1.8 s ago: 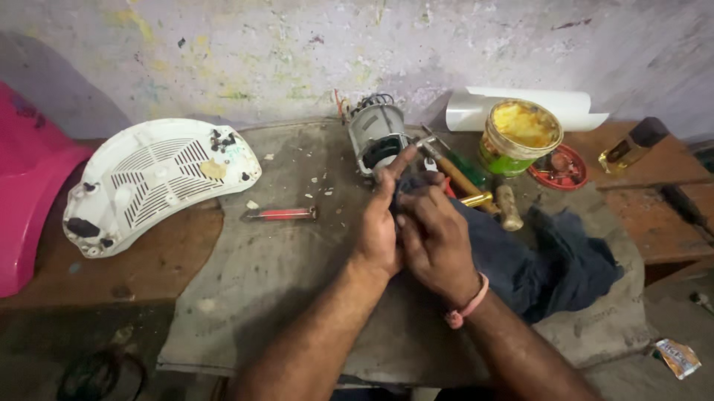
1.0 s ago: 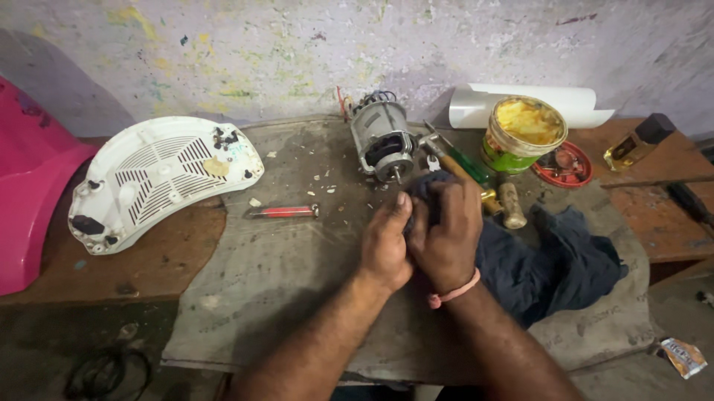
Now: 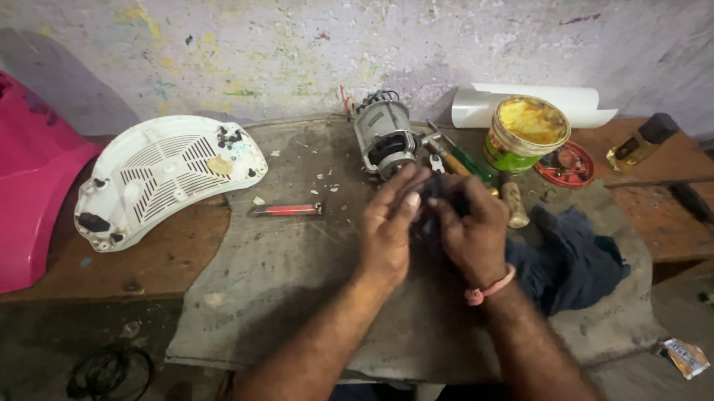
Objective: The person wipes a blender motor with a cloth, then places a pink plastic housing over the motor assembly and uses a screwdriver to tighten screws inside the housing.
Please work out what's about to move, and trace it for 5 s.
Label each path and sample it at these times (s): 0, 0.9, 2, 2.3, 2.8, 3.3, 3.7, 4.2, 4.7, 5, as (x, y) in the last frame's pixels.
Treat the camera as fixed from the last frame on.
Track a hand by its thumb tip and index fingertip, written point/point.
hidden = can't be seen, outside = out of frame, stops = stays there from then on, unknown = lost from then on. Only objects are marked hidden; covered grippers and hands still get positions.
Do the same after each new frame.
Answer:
dark blue cloth: (541, 265) (523, 263) (518, 265) (520, 263) (523, 261) (520, 263) (519, 265) (539, 264) (527, 268) (534, 268)
left hand: (414, 199)/(414, 170) (364, 185)/(407, 171) (385, 187)/(401, 165) (372, 177)/(404, 162) (377, 191)/(406, 181) (400, 194)/(417, 179) (383, 199)/(409, 188) (395, 200)/(407, 189) (387, 195)/(404, 185) (387, 195)/(403, 182)
right hand: (439, 201)/(449, 195) (407, 253)/(386, 221) (399, 225)/(393, 188) (420, 242)/(404, 229) (405, 239)/(394, 201) (415, 228)/(411, 200) (405, 225)/(407, 191) (467, 202)/(474, 188) (407, 247)/(407, 233) (432, 212)/(444, 192)

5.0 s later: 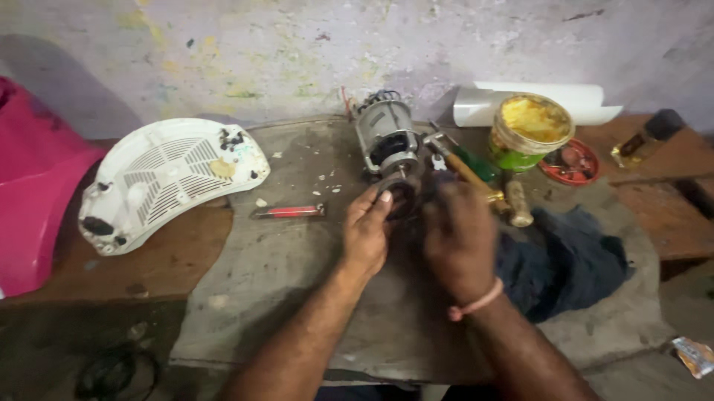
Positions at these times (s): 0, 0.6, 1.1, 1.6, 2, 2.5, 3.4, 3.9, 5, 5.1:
dark blue cloth: (535, 265) (525, 260) (529, 259) (532, 260) (535, 263) (527, 263) (526, 255) (585, 208) (622, 242) (622, 242)
black rubber ring: (399, 199) (399, 196) (403, 198) (406, 200) (409, 201) hidden hidden (371, 187) (436, 187) (432, 181)
left hand: (388, 194)/(403, 181) (383, 194)/(401, 178) (374, 188)/(395, 187) (401, 194)/(409, 183) (408, 201)/(414, 195) (391, 184)/(417, 178) (405, 191)/(419, 174) (371, 169)/(386, 174) (394, 187)/(385, 183) (373, 184)/(359, 191)
right hand: (432, 211)/(444, 190) (413, 206)/(425, 184) (451, 225)/(444, 211) (432, 218)/(443, 201) (447, 211)/(459, 205) (405, 230)/(404, 198) (430, 218)/(422, 194) (630, 182)/(641, 160) (438, 188)/(438, 174) (445, 184)/(445, 173)

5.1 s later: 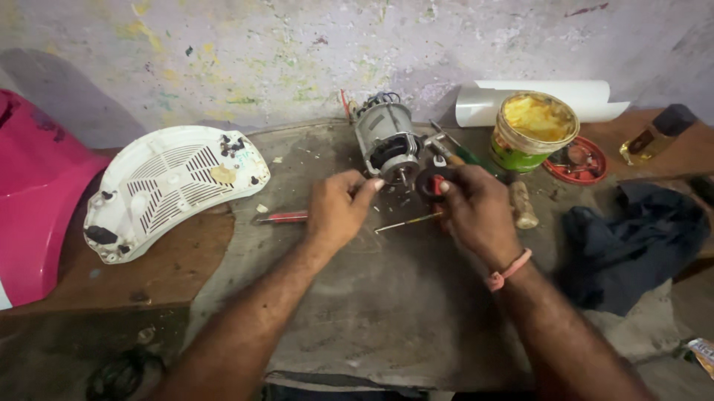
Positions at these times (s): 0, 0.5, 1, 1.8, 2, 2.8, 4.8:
black rubber ring: (433, 185) (402, 178) (402, 178) (401, 184) (401, 183) (400, 176) (401, 173)
left hand: (374, 189)/(360, 197) (396, 192)/(384, 163) (393, 182)/(379, 173) (392, 177)/(376, 170) (392, 176)/(377, 169) (393, 176)/(378, 168) (87, 43)/(27, 0)
right hand: (446, 189)/(447, 176) (420, 184)/(427, 175) (417, 177)/(426, 170) (412, 173)/(422, 170) stops

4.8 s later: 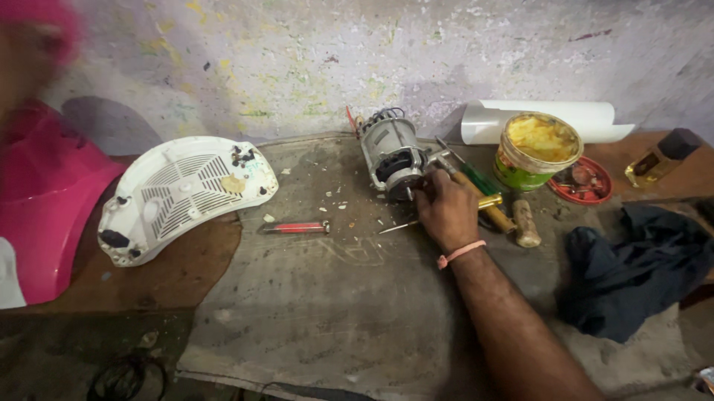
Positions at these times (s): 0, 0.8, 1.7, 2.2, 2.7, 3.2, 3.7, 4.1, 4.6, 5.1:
black rubber ring: (405, 189) (411, 194) (460, 186) stops
pink cup-shaped plastic housing: (39, 28) (329, 184) (344, 204) (354, 202) (357, 205) (367, 217) (370, 220) (368, 223) (370, 227) (373, 222)
yellow-handled screwdriver: (484, 203) (484, 203) (484, 203) (484, 203) (469, 215) (446, 257) (444, 263) (446, 251) (446, 256) (446, 265)
left hand: (115, 63)/(64, 25) (287, 139)/(314, 145) (303, 158)/(335, 165) (308, 160)/(335, 163) (310, 165)/(334, 169) (334, 175)/(350, 169) (374, 206)/(368, 170) stops
right hand: (418, 192)/(427, 181) (433, 196)/(442, 187) (468, 193)/(470, 187) (459, 248)/(454, 226) (440, 247)/(423, 223) (409, 251)/(398, 220) (402, 258)/(393, 230) (401, 255)/(392, 236) (401, 260)/(394, 244) (399, 261)/(393, 241)

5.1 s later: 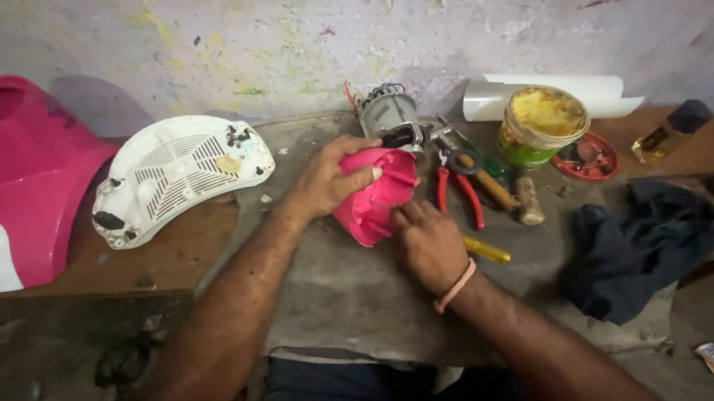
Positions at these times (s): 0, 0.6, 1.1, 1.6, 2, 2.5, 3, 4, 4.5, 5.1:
yellow-handled screwdriver: (448, 235) (448, 221) (446, 233) (438, 243) (444, 236) (436, 243) (436, 237) (444, 241) (441, 244) (448, 240)

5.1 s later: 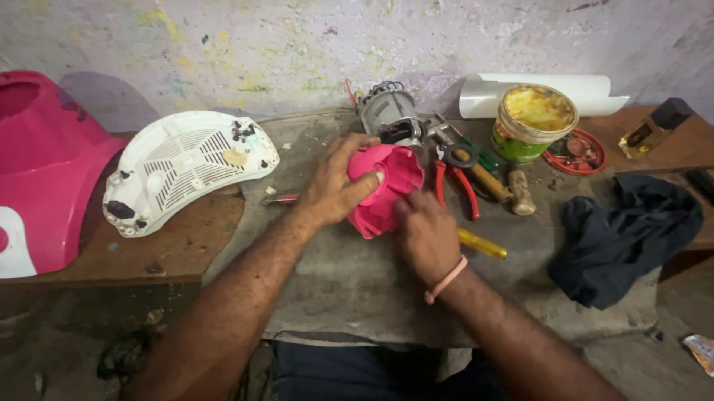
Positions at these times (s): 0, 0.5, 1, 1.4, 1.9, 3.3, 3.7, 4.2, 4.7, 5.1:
yellow-handled screwdriver: (444, 228) (443, 231) (436, 233) (438, 236) (433, 232) (446, 224) (433, 235) (508, 184) (493, 168) (493, 168)
left hand: (375, 174)/(372, 140) (376, 174)/(373, 140) (376, 175)/(371, 141) (375, 176)/(372, 142) (365, 178)/(362, 138) (357, 203)/(349, 144) (356, 202)/(343, 144) (331, 181)/(345, 160) stops
right hand: (399, 224)/(392, 207) (399, 222)/(395, 210) (395, 225)/(391, 209) (395, 224)/(392, 210) (393, 225)/(390, 208) (394, 223)/(390, 208) (392, 221)/(387, 208) (459, 164)/(470, 160) (374, 205)/(355, 183) (383, 203)/(368, 182)

